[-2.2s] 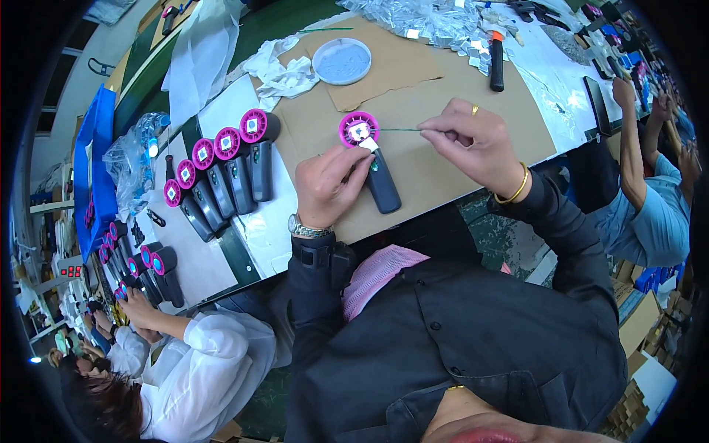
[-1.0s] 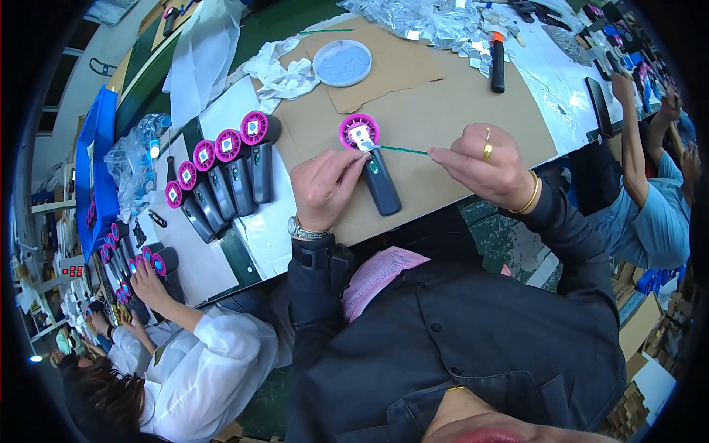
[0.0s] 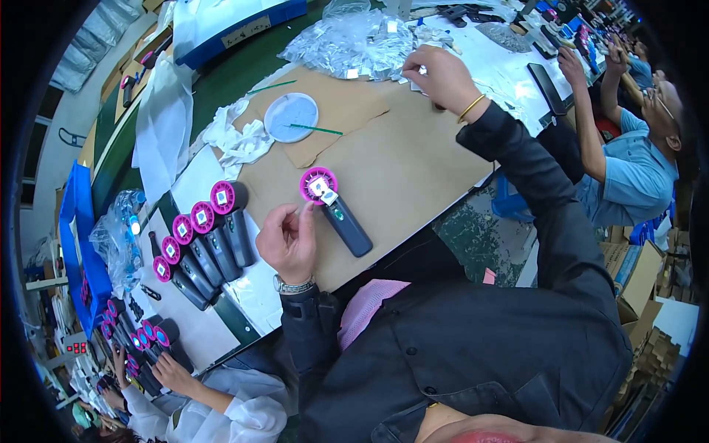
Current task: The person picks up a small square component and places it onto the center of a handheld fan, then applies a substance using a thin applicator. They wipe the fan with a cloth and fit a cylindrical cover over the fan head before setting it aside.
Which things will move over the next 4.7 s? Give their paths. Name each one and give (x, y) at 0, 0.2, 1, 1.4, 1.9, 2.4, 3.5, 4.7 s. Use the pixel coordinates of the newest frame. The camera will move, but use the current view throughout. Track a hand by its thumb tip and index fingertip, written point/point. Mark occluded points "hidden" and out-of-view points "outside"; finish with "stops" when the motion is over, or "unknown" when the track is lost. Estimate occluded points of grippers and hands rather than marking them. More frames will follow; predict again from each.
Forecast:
small silver square component: (423, 70) (421, 84) (320, 179) (319, 182) (317, 187) (320, 184) (319, 186) hidden
left hand: (311, 205)/(291, 205) (311, 205)/(289, 203) (332, 207)/(293, 172) (328, 209)/(296, 168) (324, 207)/(292, 170) (324, 206)/(292, 171) (323, 203)/(294, 171) (327, 206)/(299, 173)
right hand: (400, 73)/(402, 69) (418, 84)/(419, 81) (321, 174)/(321, 165) (318, 177)/(320, 170) (318, 182)/(319, 176) (319, 181)/(321, 171) (341, 196)/(328, 181) (324, 186)/(317, 176)

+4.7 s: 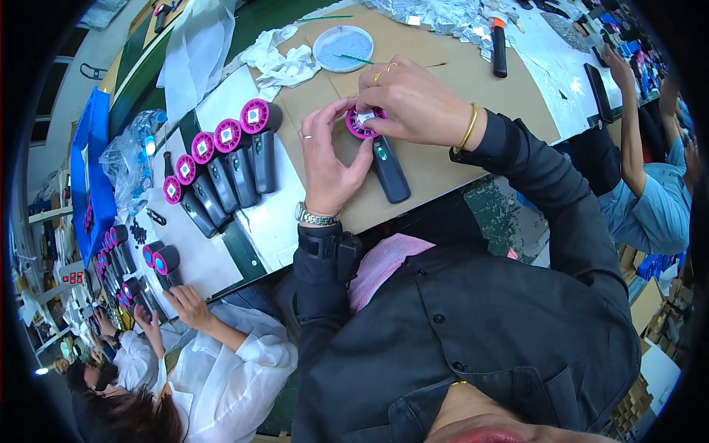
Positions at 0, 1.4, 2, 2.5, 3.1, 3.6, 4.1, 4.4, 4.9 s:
black handheld fan with pink head: (380, 153) (421, 200) (436, 215) (439, 207) (441, 213) (443, 217) (432, 225) (429, 212) (355, 174)
left hand: (368, 143)/(345, 101) (442, 225)/(396, 146) (454, 238)/(418, 165) (461, 239)/(413, 154) (464, 242)/(418, 164) (458, 235)/(421, 170) (419, 218)/(411, 161) (446, 213)/(400, 156) (379, 176)/(328, 144)
right hand: (370, 121)/(363, 109) (420, 221)/(411, 132) (432, 239)/(431, 155) (432, 225)/(428, 155) (437, 229)/(424, 170) (440, 229)/(431, 168) (449, 189)/(423, 159) (436, 187)/(429, 146) (416, 125)/(414, 86)

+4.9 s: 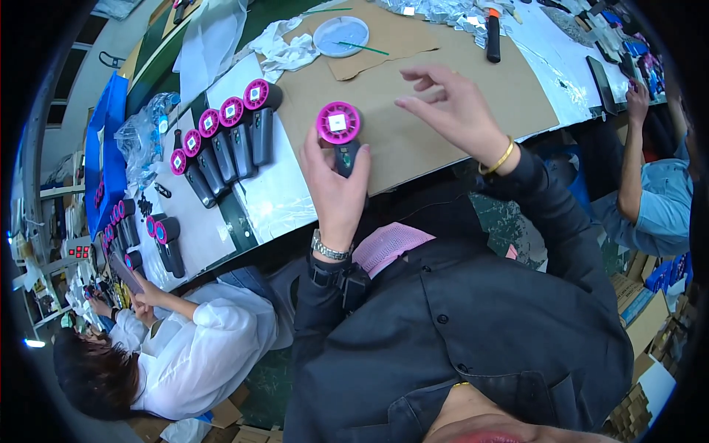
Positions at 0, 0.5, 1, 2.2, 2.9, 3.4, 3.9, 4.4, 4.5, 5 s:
black handheld fan with pink head: (343, 147) (353, 131) (353, 124) stops
thin green applicator stick: (363, 48) (361, 47) (362, 41) (373, 37) (354, 45) (359, 22) (371, 24) (371, 12) (371, 17) (376, 23)
left hand: (369, 152)/(321, 122) (359, 124)/(314, 99) (348, 119)/(321, 83) (354, 120)/(326, 82) (353, 122)/(327, 84) unknown
right hand: (403, 101)/(402, 66) (372, 55)/(372, 39) (374, 36)/(384, 36) (387, 32)/(392, 37) (368, 38)/(375, 42) (378, 19)/(379, 26) (394, 20)/(396, 27) (399, 12)/(397, 18) (397, 15)/(396, 21) (410, 20)/(404, 28)

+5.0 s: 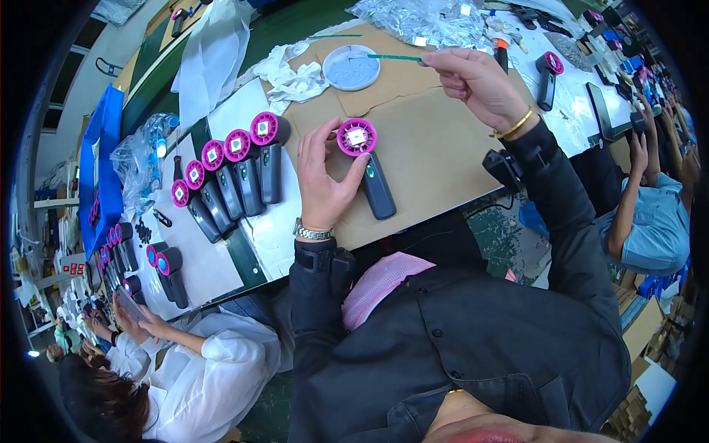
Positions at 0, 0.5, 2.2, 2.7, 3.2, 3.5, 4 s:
black handheld fan with pink head: (369, 168) (369, 168) (369, 168) (369, 168) (369, 168) (369, 168) (323, 171)
thin green applicator stick: (392, 58) (394, 114) (396, 143) (397, 122) (369, 69) (382, 78) (385, 77)
left hand: (364, 158)/(338, 120) (366, 159)/(338, 120) (364, 158)/(339, 119) (364, 158)/(340, 120) (363, 155)/(317, 118) (380, 163)/(309, 119) (343, 179)/(279, 144)
right hand: (429, 59)/(421, 66) (428, 108)/(421, 115) (432, 161)/(423, 145) (432, 125)/(424, 129) (392, 74)/(388, 63) (415, 100)/(413, 92) (456, 148)/(456, 146)

